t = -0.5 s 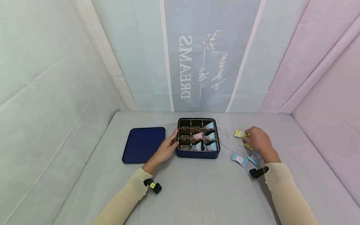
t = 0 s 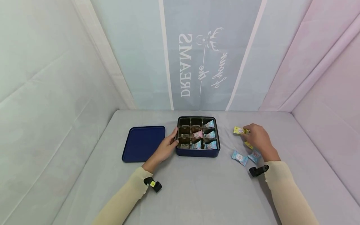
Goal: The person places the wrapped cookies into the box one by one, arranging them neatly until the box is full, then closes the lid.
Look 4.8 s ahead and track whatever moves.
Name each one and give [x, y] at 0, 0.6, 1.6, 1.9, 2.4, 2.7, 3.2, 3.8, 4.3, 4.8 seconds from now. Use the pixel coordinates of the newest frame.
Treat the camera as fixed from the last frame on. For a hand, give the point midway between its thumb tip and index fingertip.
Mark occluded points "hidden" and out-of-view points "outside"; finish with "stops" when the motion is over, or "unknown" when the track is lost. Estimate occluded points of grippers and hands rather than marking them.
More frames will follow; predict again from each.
yellow wrapped cookie: [241, 131] [235, 126] [221, 121] [217, 123] [213, 124] [210, 123] [206, 122] [200, 122] [198, 122] [197, 123]
right hand: [247, 133] [240, 128] [226, 123] [222, 124] [218, 124] [216, 124] [211, 124] [205, 124] [203, 124] [201, 124]

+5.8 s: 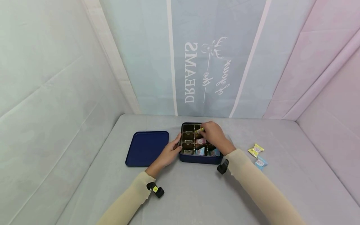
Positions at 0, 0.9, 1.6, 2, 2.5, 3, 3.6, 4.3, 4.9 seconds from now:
right hand: [202, 131] [206, 132] [216, 134] [224, 136] [230, 141] [241, 149] [245, 158] [249, 162] [249, 169]

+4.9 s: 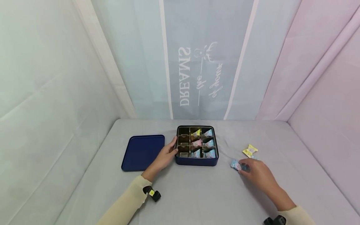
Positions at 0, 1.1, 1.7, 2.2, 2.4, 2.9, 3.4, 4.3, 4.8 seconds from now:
light blue wrapped cookie: [237, 166] [240, 167] [240, 167] [240, 167] [240, 167] [238, 166] [236, 161] [226, 150] [219, 147]
right hand: [244, 170] [245, 171] [246, 172] [245, 171] [245, 171] [244, 169] [242, 164] [230, 152] [222, 149]

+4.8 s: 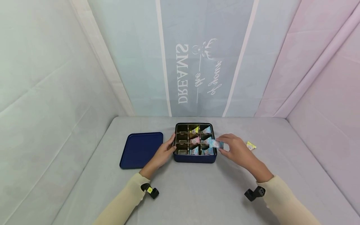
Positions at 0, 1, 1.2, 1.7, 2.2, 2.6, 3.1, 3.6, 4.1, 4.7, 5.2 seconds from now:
light blue wrapped cookie: [217, 144] [200, 142] [197, 143] [192, 145] [188, 147] [185, 149] [184, 151] stops
right hand: [220, 146] [204, 145] [201, 146] [196, 148] [192, 150] [189, 152] [186, 152] stops

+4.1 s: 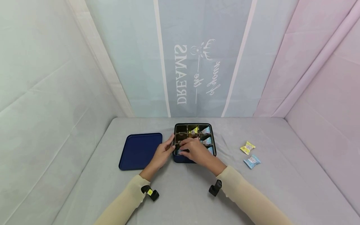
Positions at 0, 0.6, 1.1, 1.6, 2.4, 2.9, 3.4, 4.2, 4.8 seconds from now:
right hand: [182, 154] [183, 154] [183, 153] [187, 151] [204, 153] [213, 154] [222, 157] [240, 161] [253, 163]

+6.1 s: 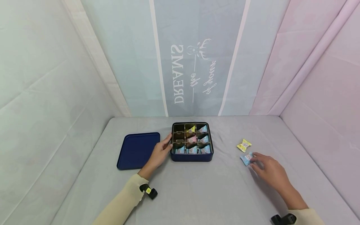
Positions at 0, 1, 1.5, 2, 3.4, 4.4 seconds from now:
light blue wrapped cookie: [247, 158] [248, 159] [246, 159] [245, 159] [245, 156] [236, 149]
right hand: [255, 166] [254, 163] [253, 162] [253, 163] [253, 160] [244, 153]

